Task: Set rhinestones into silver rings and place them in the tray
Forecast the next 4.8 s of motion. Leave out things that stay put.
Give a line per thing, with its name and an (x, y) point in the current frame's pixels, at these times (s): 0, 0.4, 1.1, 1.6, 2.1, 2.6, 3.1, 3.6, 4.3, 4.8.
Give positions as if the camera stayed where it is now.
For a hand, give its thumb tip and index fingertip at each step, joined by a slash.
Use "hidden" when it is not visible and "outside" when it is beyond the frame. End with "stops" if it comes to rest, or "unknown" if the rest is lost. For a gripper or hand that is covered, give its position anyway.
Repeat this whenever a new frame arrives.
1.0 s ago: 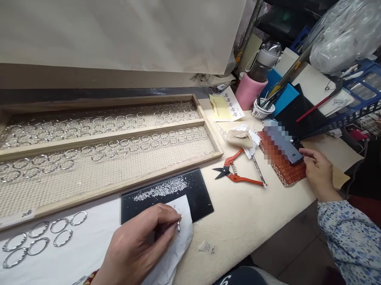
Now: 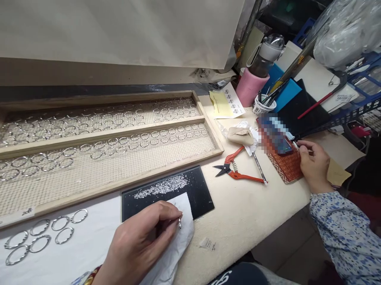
silver ring: (180, 222) (179, 222) (176, 230) (163, 226) (159, 211) (165, 212) (168, 211) stops
patterned rhinestone picker pencil: (259, 167) (259, 167) (259, 167) (261, 169) (250, 168) (203, 199) (207, 203) (207, 204) (206, 205) (203, 208)
smartphone: (277, 135) (279, 138) (265, 141) stops
left hand: (172, 219)/(178, 222) (171, 218)/(178, 221) (169, 223)/(174, 229) (158, 220)/(162, 226) (161, 209)/(157, 211) (166, 209)/(164, 211) stops
right hand: (303, 147)/(298, 142) (278, 150)/(291, 137) (244, 158)/(240, 158) (263, 165)/(255, 165) (234, 167)/(225, 172) (193, 203)/(185, 203) (191, 210)/(180, 211) (191, 210)/(180, 211) (191, 211)/(178, 213) (186, 215)/(172, 217)

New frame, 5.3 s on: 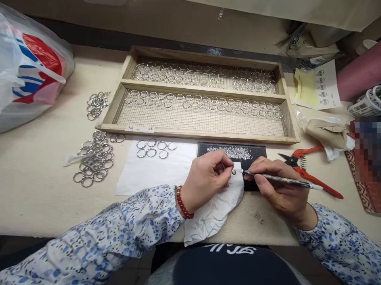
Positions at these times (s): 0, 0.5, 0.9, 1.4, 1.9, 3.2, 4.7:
silver ring: (233, 171) (234, 170) (231, 166) (230, 164) (232, 163) (218, 147) (218, 144)
patterned rhinestone picker pencil: (282, 180) (288, 175) (289, 176) (287, 176) (287, 176) (285, 177) (282, 177)
left hand: (231, 169)/(232, 170) (233, 168)/(232, 168) (233, 165)/(229, 164) (233, 163)/(229, 164) (232, 162)/(229, 165) (219, 148)/(218, 155) (222, 145)/(217, 155)
right hand: (255, 179)/(251, 173) (264, 173)/(260, 169) (266, 173)/(262, 170) (263, 173)/(259, 170) (264, 172)/(260, 171) (264, 172)/(259, 171) (260, 174)/(256, 172)

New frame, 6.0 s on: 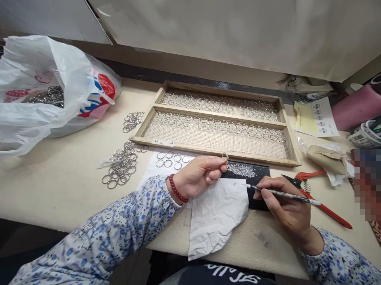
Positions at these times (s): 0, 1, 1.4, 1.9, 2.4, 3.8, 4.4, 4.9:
silver ring: (225, 158) (227, 159) (227, 159) (228, 160) (227, 162) (231, 169) stops
left hand: (224, 161)/(224, 164) (226, 161)/(224, 168) (227, 161)/(224, 168) (230, 161)/(225, 170) (231, 164)/(227, 170) (238, 169)/(230, 171) stops
right hand: (263, 190)/(259, 189) (263, 190)/(259, 189) (263, 190)/(258, 189) (262, 190)/(258, 189) (263, 190)/(258, 189) (267, 188)/(261, 178) stops

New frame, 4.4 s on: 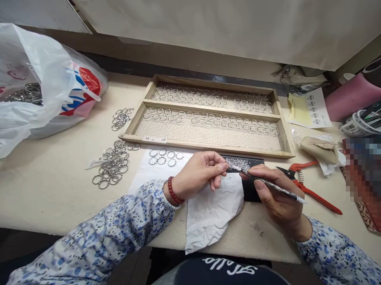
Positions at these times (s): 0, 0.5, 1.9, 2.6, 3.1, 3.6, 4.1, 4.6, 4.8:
silver ring: (226, 165) (226, 163) (221, 160) (223, 161) (223, 165) (225, 168) (225, 169) (230, 175) (230, 177)
patterned rhinestone picker pencil: (270, 184) (272, 183) (276, 183) (275, 183) (276, 184) (271, 183) (278, 180) (283, 173) (285, 172)
left hand: (232, 165)/(226, 168) (232, 164)/(225, 166) (221, 160)/(223, 161) (221, 161)/(224, 163) (221, 163)/(224, 166) (220, 164)/(222, 168) (219, 163)/(221, 168) (225, 172)/(227, 176) (224, 173)/(227, 178)
right hand: (256, 182)/(250, 172) (257, 180)/(251, 171) (260, 179)/(253, 173) (259, 180)/(253, 174) (258, 180)/(252, 173) (254, 180)/(252, 174) (257, 177)/(255, 176) (265, 170)/(264, 171) (266, 170)/(265, 171)

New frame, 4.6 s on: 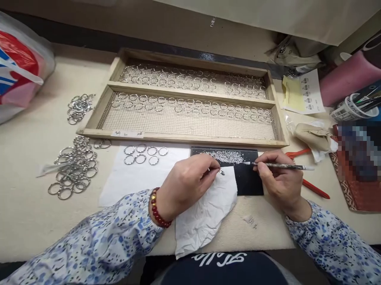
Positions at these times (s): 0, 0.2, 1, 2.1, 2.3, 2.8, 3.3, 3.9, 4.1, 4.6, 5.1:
patterned rhinestone picker pencil: (279, 165) (280, 165) (282, 167) (269, 182) (269, 182) (269, 182) (269, 182) (269, 183) (269, 183) (269, 182) (272, 181)
right hand: (260, 163)/(258, 164) (260, 162)/(259, 163) (261, 164)/(258, 165) (247, 181)/(242, 176) (246, 182)/(242, 177) (246, 181)/(241, 176) (246, 182)/(243, 177) (246, 182)/(242, 177) (246, 181)/(242, 176) (246, 181)/(242, 176) (248, 178)/(245, 174)

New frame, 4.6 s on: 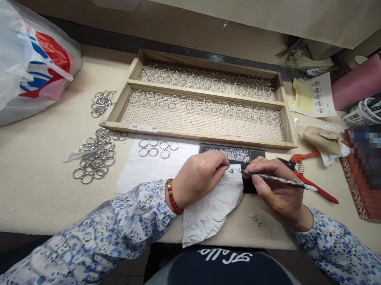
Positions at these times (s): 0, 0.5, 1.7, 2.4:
silver ring: (230, 169) (230, 169) (221, 150) (220, 148)
patterned rhinestone picker pencil: (277, 179) (280, 178) (285, 175) (284, 174)
left hand: (227, 165)/(227, 170) (226, 165)/(227, 169) (223, 154)/(221, 159) (218, 154)/(221, 156)
right hand: (254, 178)/(250, 172) (255, 175)/(253, 170) (264, 172)/(262, 169) (265, 171)/(263, 168)

